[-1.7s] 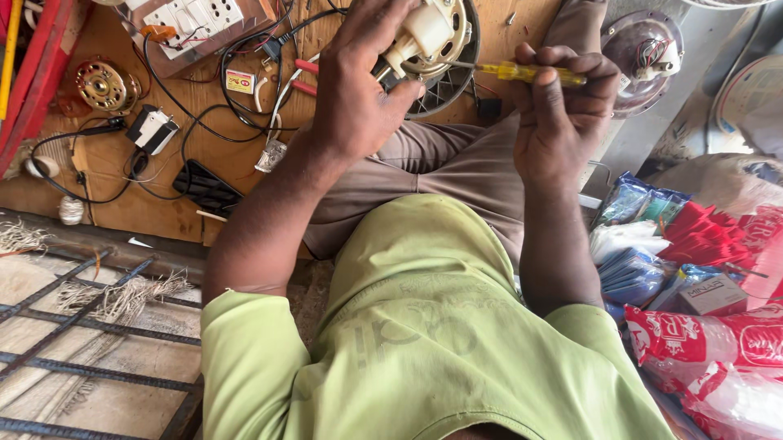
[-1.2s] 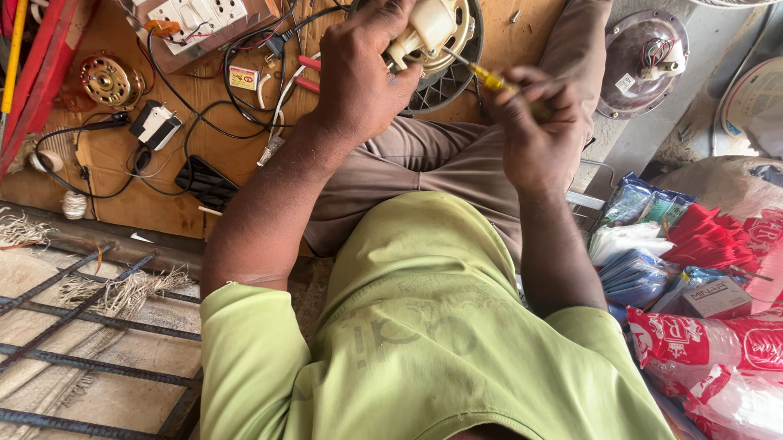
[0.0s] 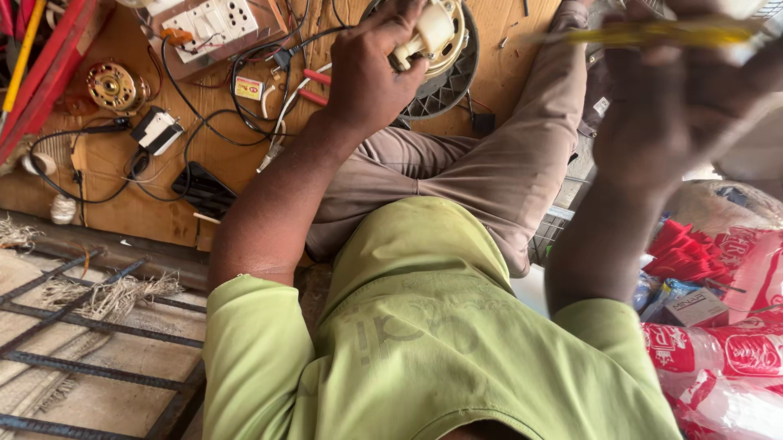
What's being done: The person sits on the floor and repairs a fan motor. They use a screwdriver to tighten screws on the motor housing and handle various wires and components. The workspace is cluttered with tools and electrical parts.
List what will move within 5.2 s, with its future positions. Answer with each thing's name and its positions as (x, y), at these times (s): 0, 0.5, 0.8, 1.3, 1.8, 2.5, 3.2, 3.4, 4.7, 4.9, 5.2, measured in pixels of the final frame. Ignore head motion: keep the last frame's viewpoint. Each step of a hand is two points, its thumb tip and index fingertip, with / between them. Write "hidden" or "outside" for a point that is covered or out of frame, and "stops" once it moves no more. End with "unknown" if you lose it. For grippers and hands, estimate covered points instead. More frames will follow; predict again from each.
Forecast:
fan motor with cream plastic gearbox: (429, 34) (430, 34) (434, 34) (439, 34) (436, 38) (437, 41) (439, 48) (441, 48) (436, 12) (427, 13) (426, 4)
small yellow screwdriver: (648, 34) (462, 33) (448, 34) (432, 44) (441, 46) (511, 69) (478, 81) (477, 80) (484, 85) (538, 102) (531, 116)
left hand: (426, 57)/(423, 22) (419, 55)/outside (421, 54)/(414, 1) (420, 55)/(415, 14) (422, 57)/outside (425, 58)/(423, 11) (433, 61)/(420, 39) (433, 59)/(419, 36) (469, 52)/outside (463, 38)/outside (453, 0)/outside
right hand: (640, 58)/(766, 13) (454, 43)/outside (439, 49)/outside (442, 63)/(446, 18) (451, 58)/(455, 23) (536, 69)/(555, 61) (495, 91)/(490, 78) (494, 92)/(488, 79) (508, 97)/(488, 80) (533, 123)/(531, 97) (503, 106)/(508, 105)

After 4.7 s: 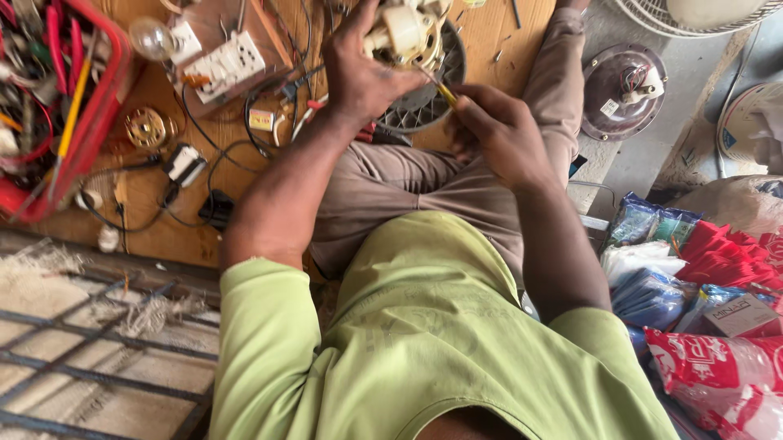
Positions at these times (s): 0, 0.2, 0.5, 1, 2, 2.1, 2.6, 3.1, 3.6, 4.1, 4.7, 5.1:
fan motor with cream plastic gearbox: (406, 34) (401, 36) (400, 27) (381, 30) (417, 66) (417, 66) (405, 55) (409, 41) (409, 56) (383, 55) (390, 58) (393, 60)
small yellow screwdriver: (447, 93) (503, 105) (501, 118) (498, 106) (490, 149) (486, 151) (508, 138) (526, 122) hidden hidden hidden hidden
large red-handled screwdriver: hidden hidden hidden hidden hidden hidden hidden hidden hidden hidden (610, 9) (557, 33)
left hand: (427, 65)/outside (419, 53)/outside (396, 22)/outside outside (381, 39)/(378, 31) (380, 40)/(378, 31) (372, 29)/(360, 9) (412, 22)/(388, 5) (425, 75)/(385, 18) (411, 88)/(352, 32) (414, 104)/(357, 32) (418, 101)/(360, 34)
right hand: (467, 101)/(452, 89) (499, 124)/(496, 101) (473, 112)/(480, 111) (466, 100)/(464, 100) (494, 111)/(474, 128) (490, 108)/(473, 132) (496, 120)/(502, 104) (527, 128)/(524, 113) (449, 128)/(452, 120) (445, 95)/(446, 71) (610, 4)/outside (559, 29)/outside

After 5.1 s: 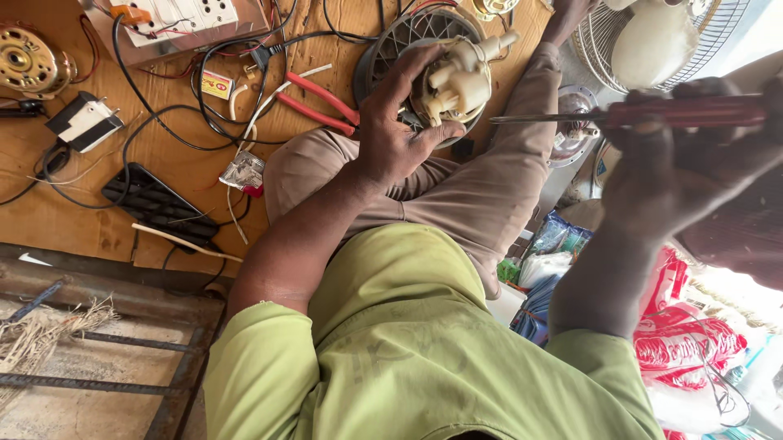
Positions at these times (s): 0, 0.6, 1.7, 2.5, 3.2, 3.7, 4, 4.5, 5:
fan motor with cream plastic gearbox: (456, 83) (458, 83) (454, 80) (459, 76) (478, 71) (473, 67) (467, 76) (466, 70) (447, 66)
large red-handled screwdriver: (642, 115) (570, 116) (541, 146) (539, 114) (552, 111) (631, 96) (582, 111) (476, 106) hidden
left hand: (464, 131)/(434, 47) (464, 128)/(435, 45) (464, 125)/(430, 46) (469, 120)/(439, 38) (481, 132)/(469, 114) (480, 104)/(470, 99) (478, 110)/(459, 85) (478, 103)/(463, 98) (295, 116)/(290, 103)
right hand: (652, 114)/(752, 95) (551, 129)/(651, 104) (563, 178)/(582, 146) (503, 117)/(530, 94) (525, 123)/(554, 103) (588, 107)/(611, 84) (565, 116)/(570, 110) (473, 124)/(471, 117) (437, 120)/(449, 116)

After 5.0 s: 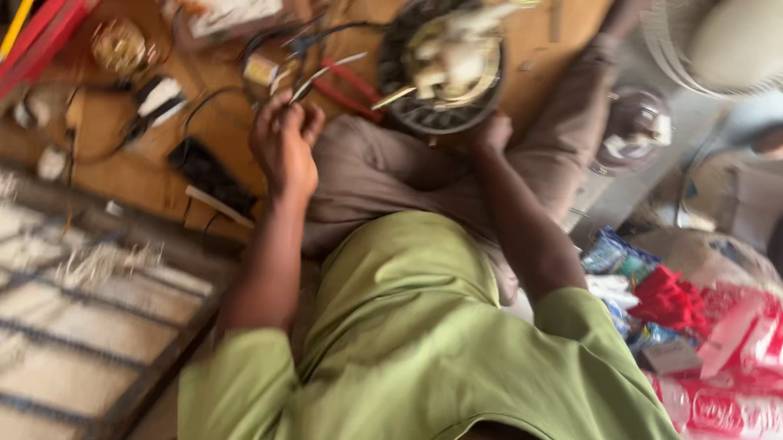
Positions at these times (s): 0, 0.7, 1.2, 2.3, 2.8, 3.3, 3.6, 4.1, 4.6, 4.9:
small steel bowl of screws: hidden hidden hidden outside outside (511, 50) (523, 47) stops
small clear plastic packet: hidden hidden hidden hidden hidden (498, 70) (498, 70) (503, 84) (530, 68) (543, 82)
left hand: (296, 111)/(291, 99) (283, 80)/(282, 89) (281, 82)/(273, 101) (322, 125)/(321, 116) (316, 104)/(317, 94) (315, 104)/(314, 94) (318, 98)/(321, 90) stops
right hand: (463, 116)/(477, 111) (459, 118)/(472, 111) (450, 125)/(459, 116) outside unknown

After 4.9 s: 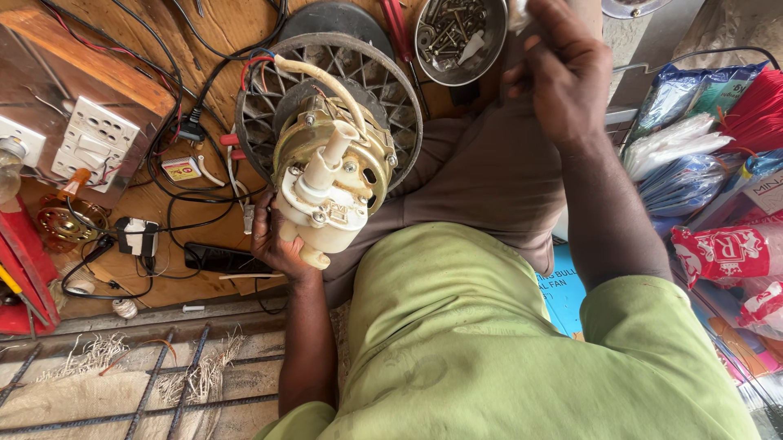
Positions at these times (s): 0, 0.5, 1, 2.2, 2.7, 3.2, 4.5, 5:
small clear plastic packet: (519, 12) (543, 17) (526, 17) hidden hidden hidden hidden hidden
left hand: (278, 204)/(274, 192) (276, 202)/(275, 192) (276, 203)/(274, 193) (279, 202)/(277, 194) (277, 203)/(279, 196) (277, 204)/(278, 196) (299, 231)/(291, 221) (354, 256)/(350, 245)
right hand: (534, 44)/outside (560, 49)/outside (541, 51)/(546, 3) (455, 59)/(473, 44) (465, 64)/(458, 31) (475, 32)/(468, 22) (486, 148)/(483, 151) (446, 207)/(429, 201)

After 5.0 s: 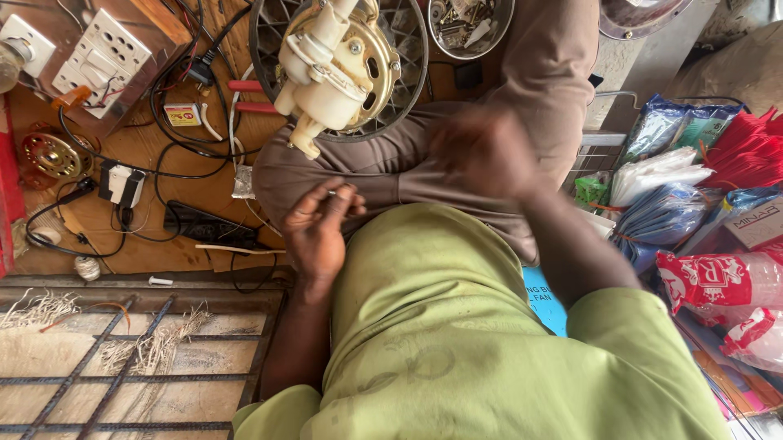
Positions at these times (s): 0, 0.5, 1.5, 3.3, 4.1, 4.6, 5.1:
left hand: (344, 193)/(341, 181) (308, 180)/(304, 169) (307, 174)/(304, 164) (305, 176)/(303, 167) (306, 183)/(304, 170) (281, 211)/(270, 197) (304, 187)/(283, 164)
right hand: (444, 147)/(429, 138) (495, 18)/(489, 14) (476, 20)/(488, 17) (480, 8)/outside (477, 17)/(481, 6) (484, 107)/(483, 99) (513, 68)/(513, 63)

